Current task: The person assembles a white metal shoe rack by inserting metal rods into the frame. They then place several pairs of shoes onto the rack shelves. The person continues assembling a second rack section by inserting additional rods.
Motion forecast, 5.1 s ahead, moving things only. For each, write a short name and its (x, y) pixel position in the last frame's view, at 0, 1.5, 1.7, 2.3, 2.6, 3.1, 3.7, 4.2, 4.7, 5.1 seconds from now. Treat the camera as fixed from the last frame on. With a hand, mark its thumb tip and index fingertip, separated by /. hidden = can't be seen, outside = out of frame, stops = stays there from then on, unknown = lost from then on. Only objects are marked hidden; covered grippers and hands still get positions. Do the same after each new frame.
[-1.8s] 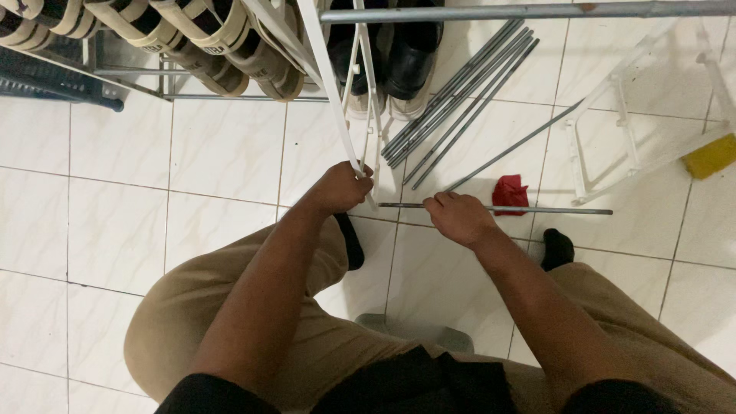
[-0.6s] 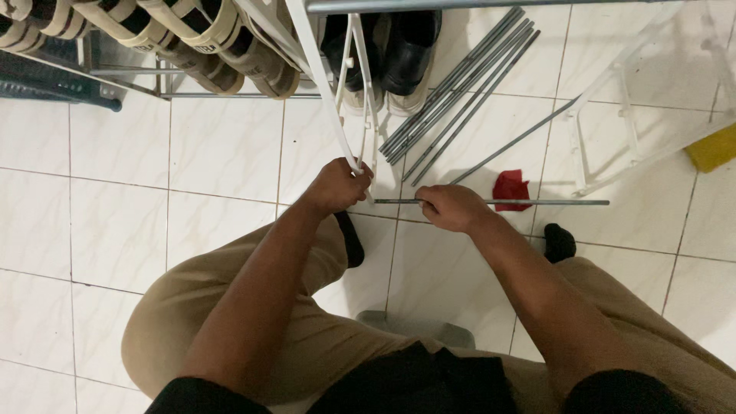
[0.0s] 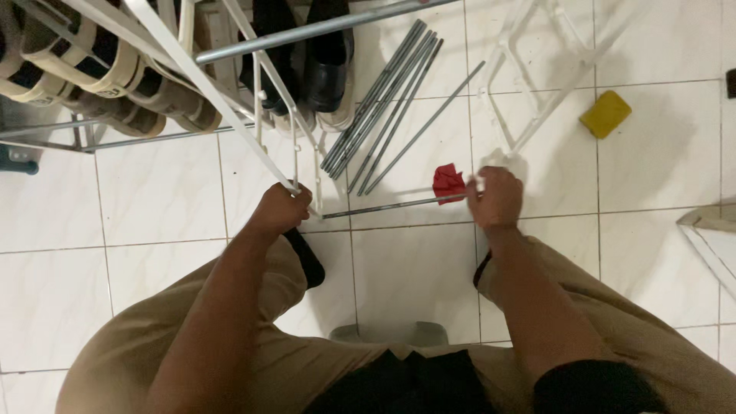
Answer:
white shoe rack frame: (397, 92) (413, 43) (430, 55) (416, 110) (410, 100) (402, 97) (400, 100) (402, 96) (427, 96) (435, 100)
gray metal rod: (405, 205) (447, 226) (467, 251) (401, 249) (392, 244) (393, 241) (390, 241) (394, 243) (441, 232) (458, 228)
left hand: (310, 190)/(307, 202) (283, 172)/(275, 185) (282, 174)/(251, 164) (542, 281)/(531, 235) (548, 265)/(509, 243) (554, 257)/(510, 243) (550, 257)/(510, 243) (535, 255)/(503, 198) (233, 166)/(212, 168) (246, 182)/(229, 177)
right hand: (472, 179)/(479, 176) (594, 201)/(580, 201) (650, 229)/(642, 233) (630, 221)/(625, 227) (645, 220)/(616, 228) (647, 219)/(609, 220) (641, 220)/(600, 219) (635, 216)/(598, 223) (660, 205)/(629, 213) (661, 196)/(680, 200)

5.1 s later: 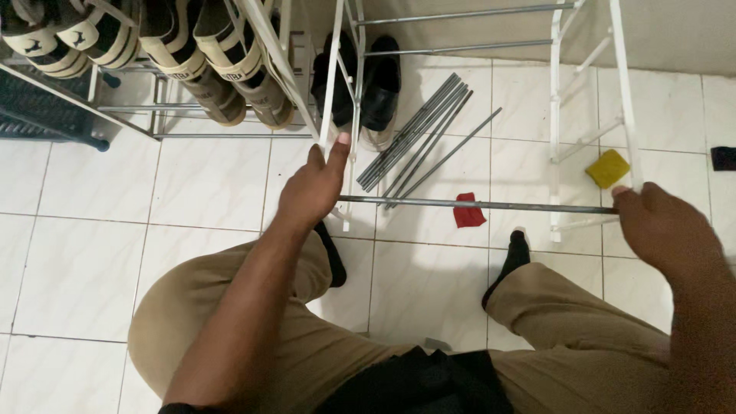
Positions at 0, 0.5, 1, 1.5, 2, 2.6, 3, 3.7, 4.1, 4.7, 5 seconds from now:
white shoe rack frame: (471, 109) (564, 140) (589, 177) (530, 176) (497, 129) (472, 98) (463, 89) (480, 106) (499, 125) (502, 144) (497, 150)
gray metal rod: (477, 205) (605, 120) (682, 95) (537, 71) (484, 26) (490, 15) (475, 15) (502, 9) (511, 21) (508, 42) (501, 49)
gray metal rod: (444, 158) (444, 158) (444, 158) (444, 158) (444, 158) (444, 158) (444, 158) (435, 194) (433, 189) (521, 143) (547, 99)
left hand: (346, 133)/(315, 144) (370, 109)/(333, 28) (444, 107)/(441, 26) (356, 95)/(358, 67) (359, 68)/(356, 35) (361, 90)/(338, 34) (361, 91)/(335, 36) (351, 87)/(330, 28) (339, 79)/(333, 43) (345, 98)/(341, 61) (340, 100)/(332, 66)

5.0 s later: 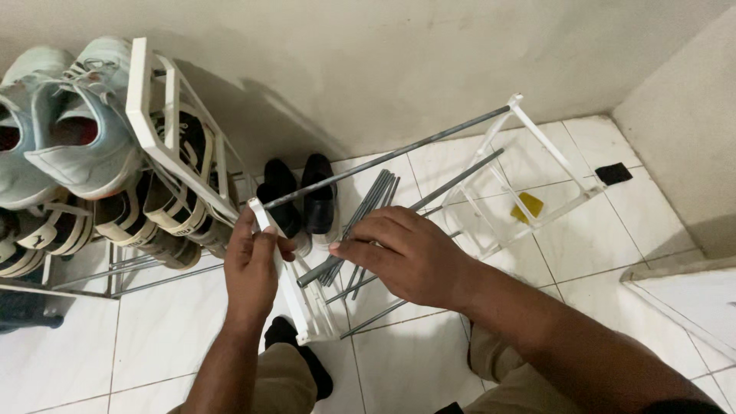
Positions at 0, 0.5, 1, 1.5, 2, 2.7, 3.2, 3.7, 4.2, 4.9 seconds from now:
white shoe rack frame: (414, 230) (411, 226) (412, 230) (423, 219) (423, 216) (423, 219) (428, 218) (429, 221) (430, 215) (410, 232)
gray metal rod: (388, 156) (385, 154) (386, 155) (396, 151) (407, 148) (409, 149) (413, 151) (413, 150) (405, 150) (379, 164)
gray metal rod: (408, 213) (424, 218) (411, 221) (425, 210) (430, 200) (433, 202) (436, 204) (439, 203) (434, 201) (398, 219)
left hand: (270, 231)/(258, 203) (269, 228)/(253, 200) (271, 224)/(267, 195) (279, 220)/(270, 195) (277, 222)/(273, 196) (279, 224)/(271, 196) (284, 225)/(276, 197) (283, 226)/(273, 198) (277, 226)/(267, 201) (489, 214)/(472, 173)
right hand: (358, 257)/(334, 246) (352, 274)/(326, 260) (339, 281)/(312, 265) (350, 263)/(322, 250) (349, 249)/(321, 240) (352, 251)/(323, 242) (361, 252)/(327, 242) (358, 254)/(329, 245) (391, 220)/(376, 184) (559, 178)/(557, 168)

